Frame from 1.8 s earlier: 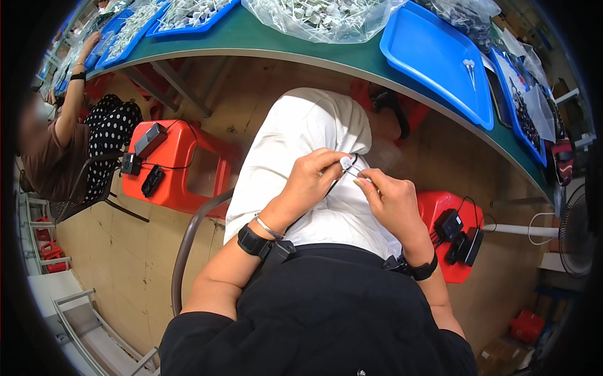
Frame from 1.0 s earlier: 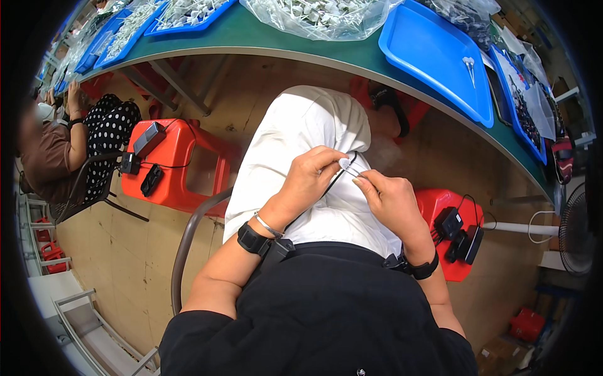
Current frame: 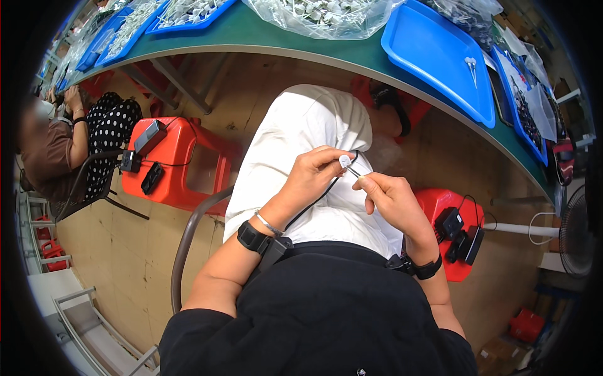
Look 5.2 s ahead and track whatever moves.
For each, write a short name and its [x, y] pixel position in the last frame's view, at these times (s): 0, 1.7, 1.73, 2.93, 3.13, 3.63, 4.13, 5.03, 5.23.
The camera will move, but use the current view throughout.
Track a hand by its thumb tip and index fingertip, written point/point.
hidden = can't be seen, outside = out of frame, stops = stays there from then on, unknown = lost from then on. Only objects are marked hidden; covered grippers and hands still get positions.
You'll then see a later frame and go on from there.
right hand: [363, 180]/[355, 190] [357, 178]/[353, 198] [357, 178]/[353, 198] [356, 177]/[364, 178] [356, 178]/[366, 175] [356, 176]/[367, 176] [354, 177]/[366, 170] [357, 173]/[364, 162] [358, 174]/[364, 162]

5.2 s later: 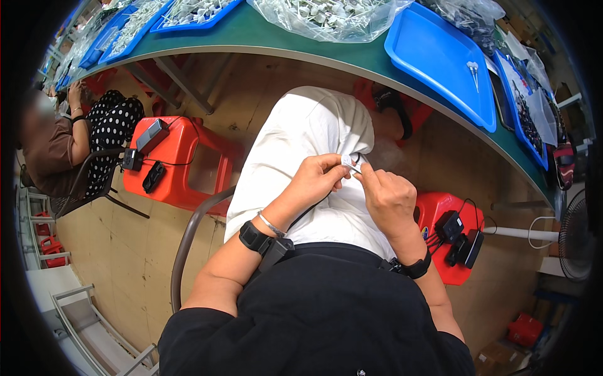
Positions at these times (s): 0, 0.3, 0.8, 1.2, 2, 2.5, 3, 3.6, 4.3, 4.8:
left hand: [347, 167]/[353, 169] [345, 162]/[353, 161] [344, 159]/[353, 153] [341, 162]/[352, 155] [339, 166]/[350, 158] [343, 167]/[353, 161] stops
right hand: [360, 177]/[366, 165] [357, 178]/[365, 166] [359, 179]/[365, 180] [361, 180]/[366, 186] [360, 180]/[361, 195] [361, 180]/[361, 199] [361, 180]/[360, 201] [361, 180]/[360, 197] [356, 182]/[367, 183] [359, 180]/[373, 182]

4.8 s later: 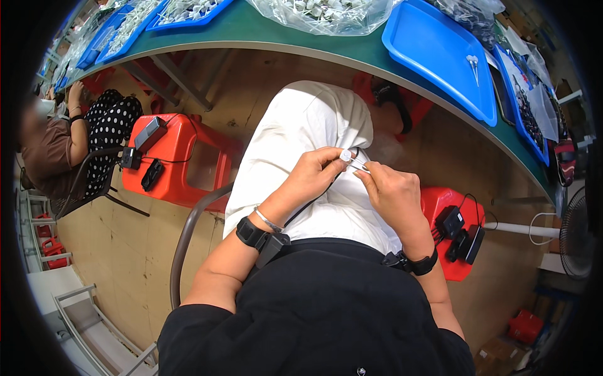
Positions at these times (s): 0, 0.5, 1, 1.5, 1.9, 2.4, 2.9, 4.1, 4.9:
metal tweezers: [361, 167] [359, 166] [358, 164] [357, 165] [364, 165] [358, 164] [355, 163] [366, 147] [416, 142]
white plastic part with stem: [346, 155] [345, 156] [343, 155] [343, 157] [342, 152] [343, 154] [340, 149] [338, 138] hidden
left hand: [343, 163]/[352, 158] [344, 164]/[351, 163] [346, 164]/[348, 171] [342, 165]/[350, 166] [344, 155]/[353, 151] [346, 157]/[354, 152] [346, 156]/[351, 151] [342, 149]/[345, 124] outside
right hand: [358, 175]/[372, 176] [359, 172]/[374, 175] [359, 173]/[372, 169] [360, 173]/[371, 170] [361, 172]/[371, 165] [360, 172]/[369, 163] [355, 172]/[366, 164] [369, 163]/[374, 156] [413, 151]/[415, 144]

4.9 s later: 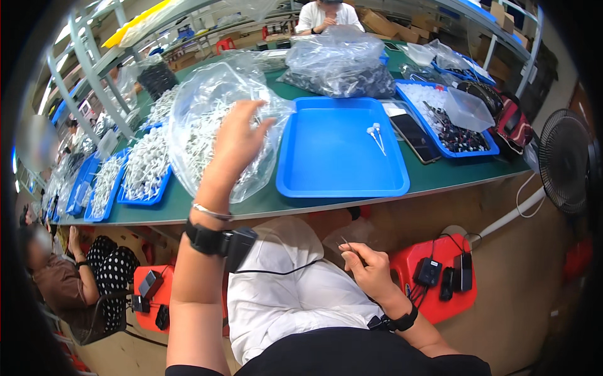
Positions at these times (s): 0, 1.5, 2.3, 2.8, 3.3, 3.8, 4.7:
metal tweezers: [343, 244] [301, 282] [306, 286] stops
white plastic part with stem: [371, 133] [280, 284] [288, 286] [291, 285] [290, 286] [288, 285] [294, 286]
left hand: [270, 123]/[263, 102] [287, 281]/[290, 273] [292, 284]/[293, 278] [293, 285]/[294, 279] [292, 285]/[294, 279] [291, 283]/[294, 278] [298, 285]/[301, 280]
right hand: [343, 254]/[344, 246] [305, 288]/[306, 281] [310, 292]/[314, 284] [309, 293]/[314, 285] [311, 295]/[319, 294] [309, 295]/[312, 294] [311, 290]/[314, 304]

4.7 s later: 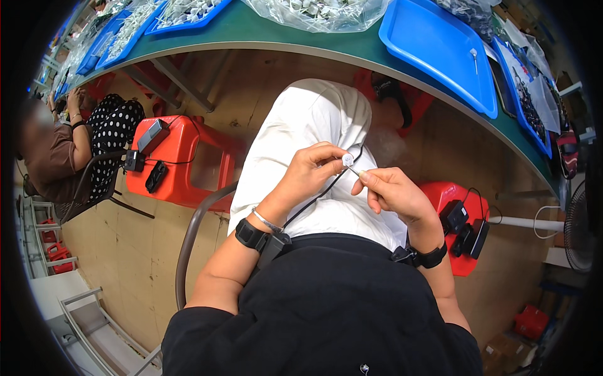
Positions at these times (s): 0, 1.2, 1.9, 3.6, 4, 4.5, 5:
right hand: [362, 174]/[354, 193] [355, 176]/[366, 176] [360, 174]/[370, 169] [355, 172]/[365, 176] [352, 176]/[357, 180] [356, 174]/[368, 170] [357, 172]/[368, 164]

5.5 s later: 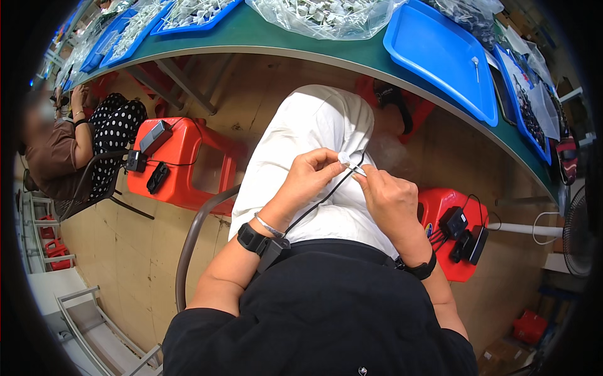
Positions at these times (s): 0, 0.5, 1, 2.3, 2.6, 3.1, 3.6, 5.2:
right hand: [356, 178]/[370, 176] [348, 182]/[361, 180] [361, 175]/[369, 172] [360, 179]/[365, 186] [360, 179]/[354, 187] [359, 179]/[351, 193] [361, 180]/[355, 190] [358, 175]/[365, 165]

